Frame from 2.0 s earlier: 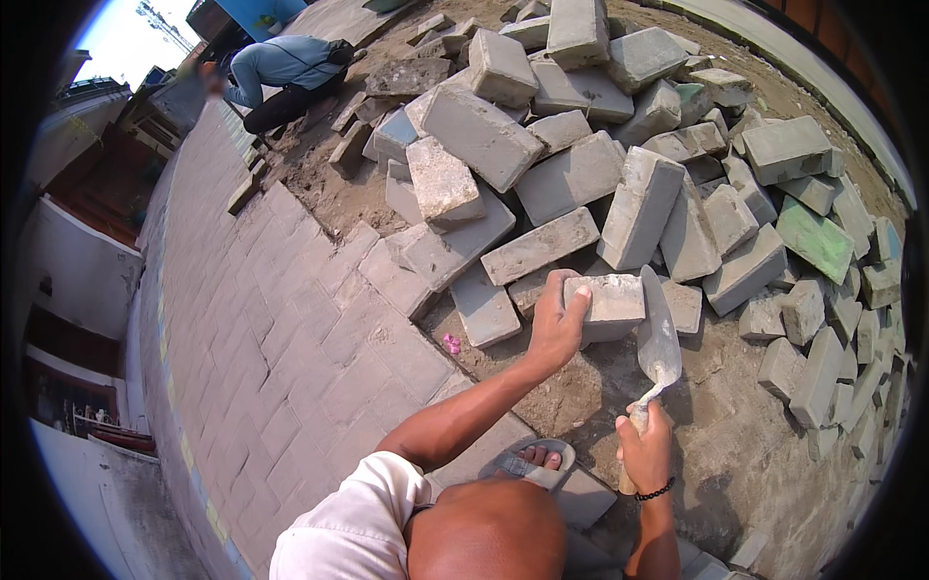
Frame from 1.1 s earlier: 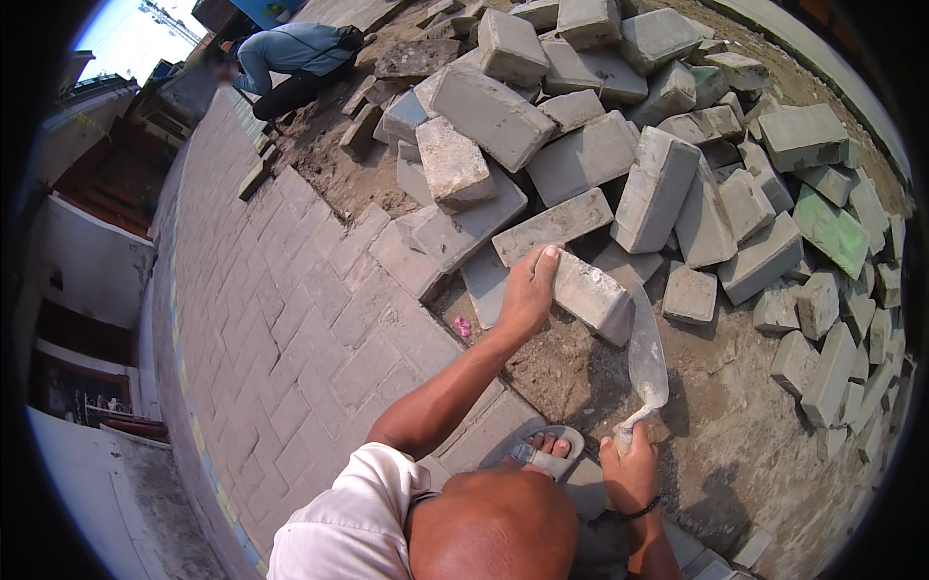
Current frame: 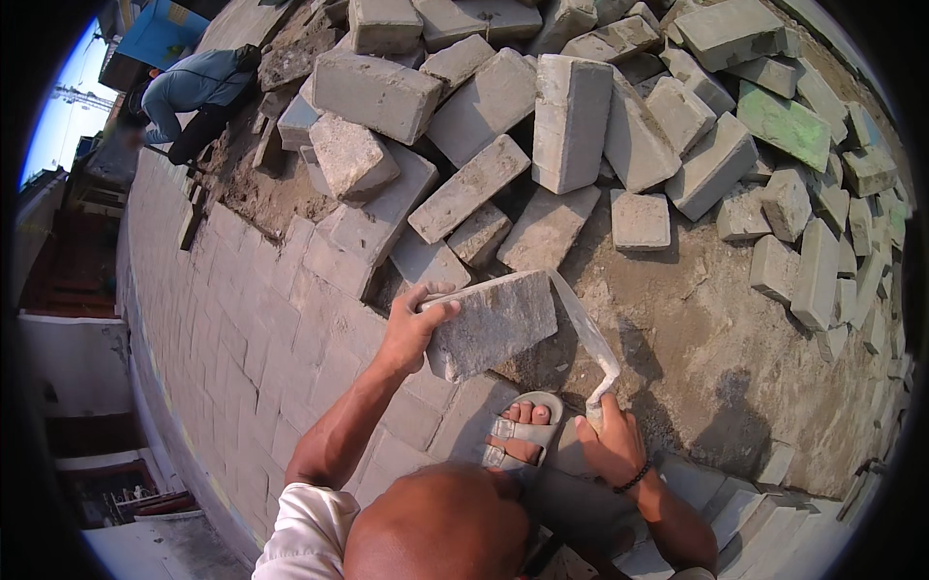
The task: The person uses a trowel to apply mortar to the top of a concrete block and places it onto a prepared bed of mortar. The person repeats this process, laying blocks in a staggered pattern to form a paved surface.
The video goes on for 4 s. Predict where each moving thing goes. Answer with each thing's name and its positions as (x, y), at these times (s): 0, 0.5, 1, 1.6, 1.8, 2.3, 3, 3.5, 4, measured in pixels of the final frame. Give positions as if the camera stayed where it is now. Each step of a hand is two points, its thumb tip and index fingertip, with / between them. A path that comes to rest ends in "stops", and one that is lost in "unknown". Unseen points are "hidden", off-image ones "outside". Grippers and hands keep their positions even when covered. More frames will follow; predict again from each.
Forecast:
metal trowel: (591, 336) (525, 303) (503, 337) (624, 295) (627, 283) (611, 284) (604, 285) (844, 487) outside
gray concrete paving block: (491, 323) (496, 324) (504, 322) (542, 241) (520, 249) (503, 277) (529, 267) (639, 382) (760, 561)
left hand: (451, 306)/(451, 294) (448, 304)/(445, 301) (452, 307)/(450, 302) (487, 293)/(510, 239) (477, 305)/(514, 276) (461, 337)/(497, 326) (514, 302)/(517, 232) (547, 373)/(623, 313) (694, 513)/(707, 542)
right hand: (581, 421)/(596, 406) (532, 387)/(550, 370) (545, 412)/(561, 396) (607, 377)/(626, 356) (601, 368)/(619, 350) (599, 370)/(617, 353) (600, 361)/(612, 345) (790, 552)/(801, 548) outside

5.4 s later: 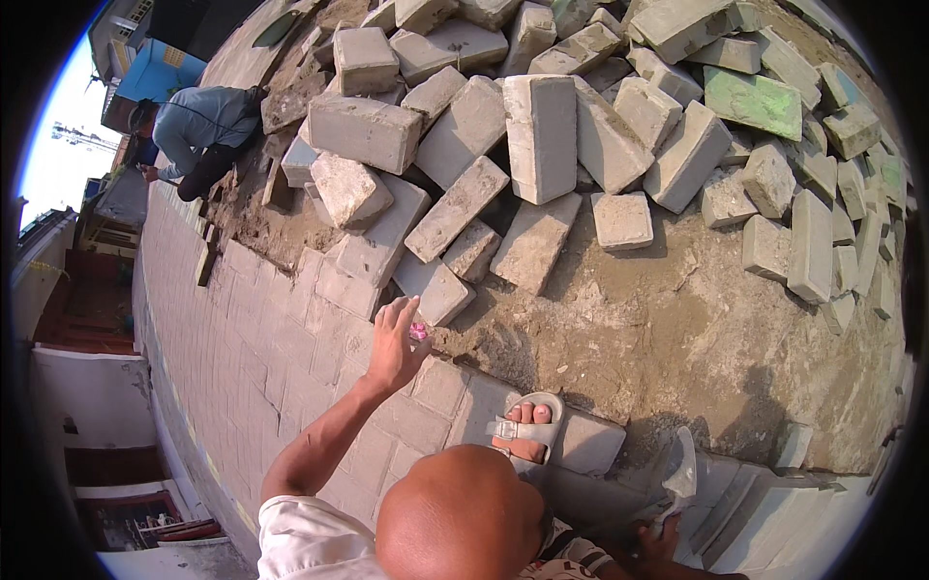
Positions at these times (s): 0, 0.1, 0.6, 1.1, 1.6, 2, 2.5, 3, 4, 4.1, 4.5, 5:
metal trowel: (679, 476) (679, 470) (685, 466) (705, 443) (693, 263) (554, 239) (579, 239) (601, 243) (577, 280) (610, 247) (610, 250) (606, 258)
paving block with green and blue paint: (457, 209) (457, 209) (461, 198) (512, 197) (506, 245) (504, 251) (503, 256) (508, 253) (504, 258) (504, 253) (507, 247) (500, 238)
left hand: (430, 343)/(416, 298) (441, 287)/(417, 234) (470, 208)/(444, 176) (507, 222)/(469, 159) (479, 288)/(451, 237) (482, 302)/(447, 259) (490, 299)/(451, 254) (497, 298)/(452, 260) (499, 299)/(441, 262) (501, 295)/(443, 253) (505, 283)/(455, 249) (482, 256)/(439, 239)
right hand: (641, 529)/(675, 508) (645, 523)/(675, 505) (646, 512)/(666, 500) (667, 505)/(678, 493) (701, 380)/(719, 352) (571, 323)/(586, 311) (591, 319)/(604, 306) (609, 315)/(626, 304) (595, 357)/(608, 338) (619, 326)/(634, 311) (606, 328)/(625, 314) (590, 347)/(608, 326)

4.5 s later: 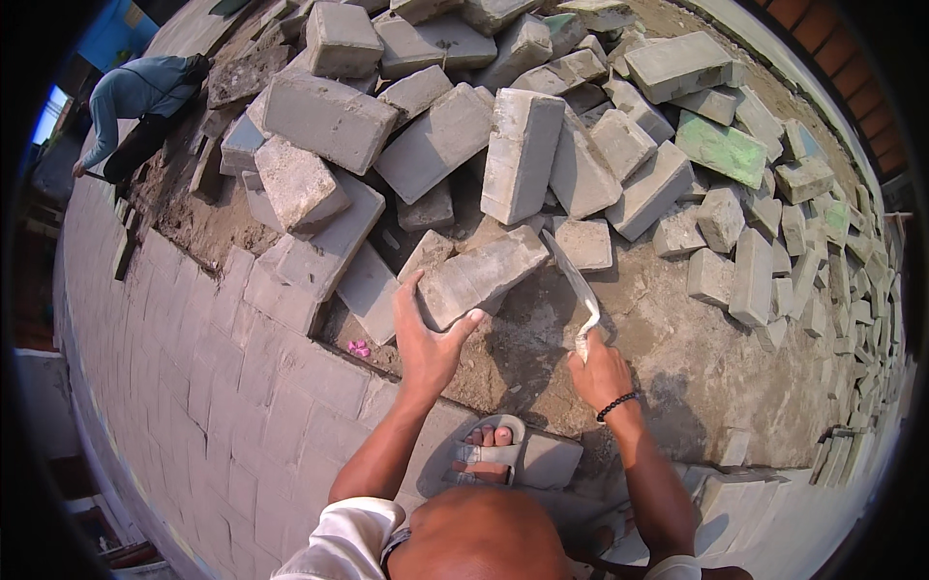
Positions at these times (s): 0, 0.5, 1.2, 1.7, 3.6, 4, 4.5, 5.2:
metal trowel: (576, 281) (574, 290) (519, 325) (526, 320) (570, 220) (514, 315) (530, 316) (551, 311)
paving block with green and blue paint: (482, 275) (473, 264) (480, 258) (476, 256) (481, 276) (469, 293) (475, 298) (487, 286)
left hand: (479, 314)/(421, 273) (456, 284)/(402, 259) (471, 280)/(410, 250) (460, 265)/(404, 239) (495, 326)/(429, 238) (466, 349)/(436, 260) (474, 337)/(422, 268) (455, 312)/(474, 237)
right hand: (571, 356)/(587, 342) (556, 375)/(572, 355) (529, 381)/(540, 366) (539, 381)/(550, 367) (616, 306)/(627, 281) (520, 397)/(529, 386) (520, 400)/(528, 387) (528, 405)/(536, 390)

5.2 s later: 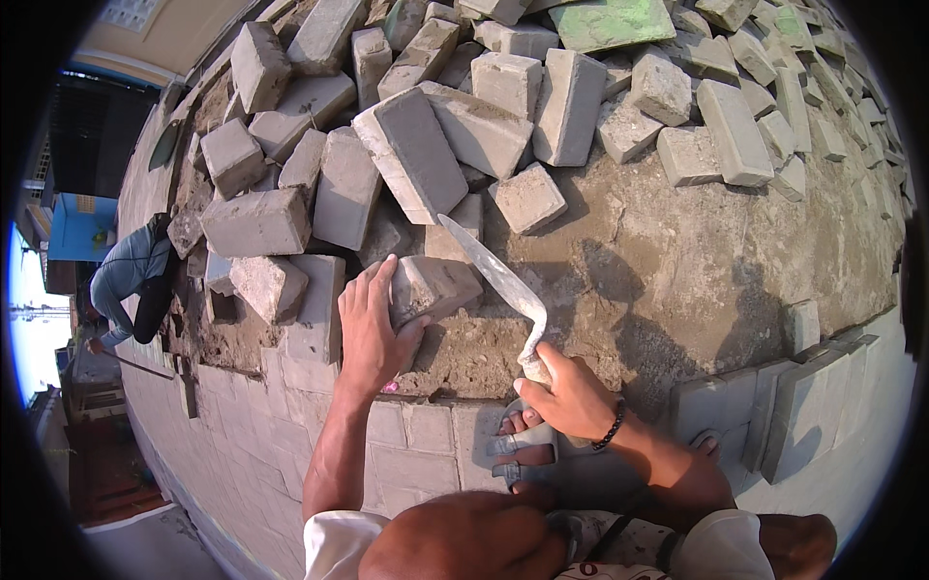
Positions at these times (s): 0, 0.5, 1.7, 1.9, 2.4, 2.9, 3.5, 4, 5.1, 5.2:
metal trowel: (505, 283) (488, 273) (475, 281) (430, 324) (483, 291) (481, 294) (518, 261) (499, 281) (536, 262) (558, 243)
paving block with green and blue paint: (431, 290) (426, 303) (425, 308) (429, 307) (428, 335) (431, 358) (426, 300) (429, 293) (432, 295) (440, 310)
left hand: (418, 324)/(391, 256) (423, 333)/(378, 283) (416, 333)/(374, 294) (407, 332)/(376, 297) (418, 366)/(377, 350) (411, 395)/(410, 365) (399, 361)/(398, 302) (427, 342)/(414, 275) (435, 344)/(406, 272) (441, 349)/(411, 283)
right hand: (519, 384)/(527, 365) (500, 373)/(510, 357) (481, 362)/(492, 352) (472, 416)/(479, 392) (492, 361)/(497, 357) (499, 365)/(504, 357) (524, 342)/(528, 338) (508, 349)/(515, 351) (544, 337)/(552, 318) (558, 328)/(565, 310)

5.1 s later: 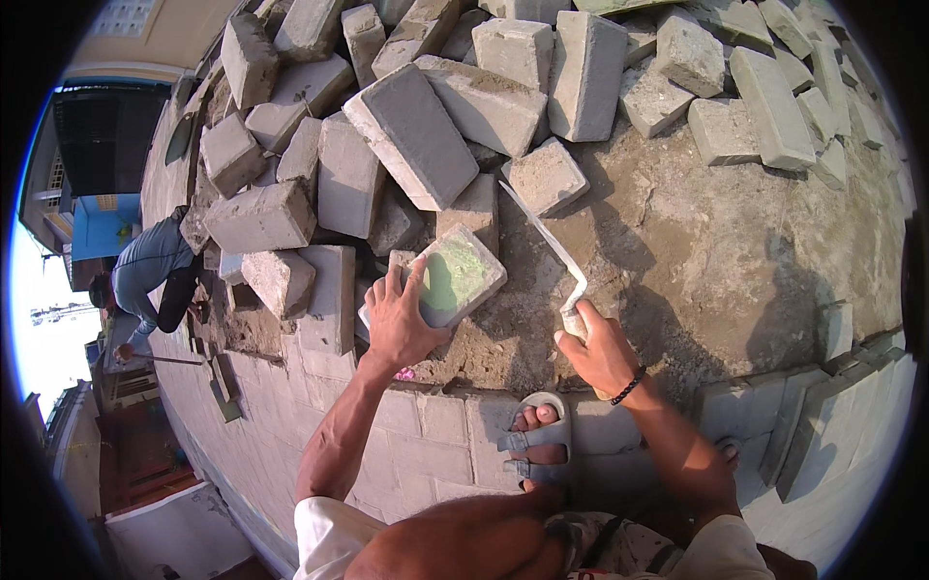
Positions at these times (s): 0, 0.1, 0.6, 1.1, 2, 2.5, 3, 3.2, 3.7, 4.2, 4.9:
metal trowel: (555, 246) (579, 226) (568, 225) (560, 254) (609, 230) (619, 190) hidden hidden (763, 528) (750, 535) (760, 532)
paving block with green and blue paint: (444, 281) (450, 299) (464, 340) (472, 341) (463, 328) (478, 335) (632, 354) (763, 406) hidden hidden hidden
left hand: (448, 333)/(416, 258) (451, 342)/(421, 269) (453, 422)/(442, 327) (466, 418)/(438, 329) (470, 376)/(441, 306) (476, 366)/(459, 308) (553, 408)/(600, 333) (675, 423)/(760, 376) unknown
right hand: (562, 330)/(572, 308) (576, 321)/(585, 300) (609, 327)/(611, 298) (618, 334)/(633, 315) (625, 336)/(633, 319) (653, 272)/(665, 253) unknown

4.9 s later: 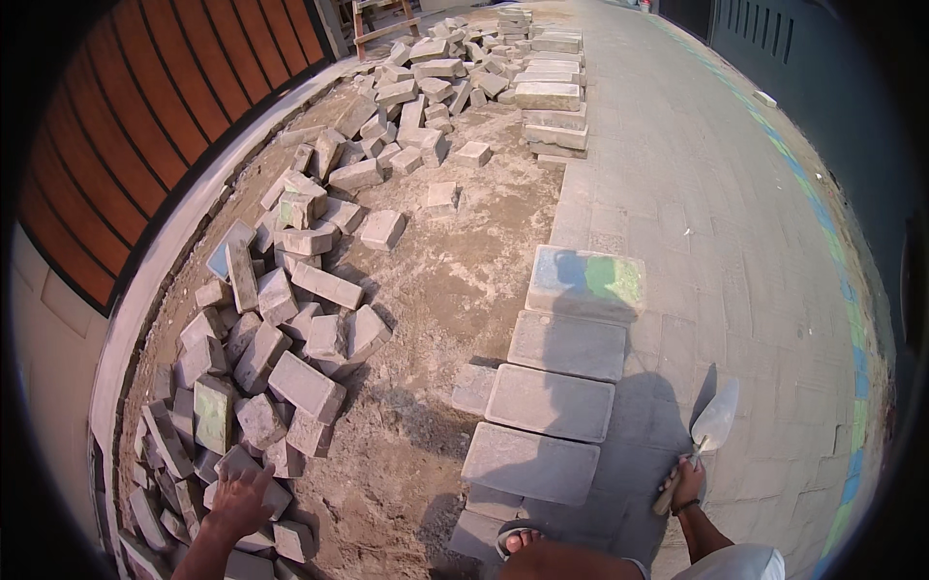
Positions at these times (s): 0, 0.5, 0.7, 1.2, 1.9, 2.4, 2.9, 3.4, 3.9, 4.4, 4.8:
metal trowel: (713, 423) (611, 333) (511, 255) (283, 509) (302, 520) outside outside outside outside (277, 560) (268, 571)
gray concrete paving block: (232, 576) (232, 576) (232, 576) (232, 576) outside outside outside outside outside outside outside
left hand: (281, 514)/(275, 471) outside outside outside outside outside outside outside outside outside outside
right hand: (683, 458)/(683, 459) (676, 309)/(680, 303) (496, 296)/(503, 275) (329, 546)/(317, 522) (343, 548)/(335, 525) outside outside outside outside outside/(318, 571) outside

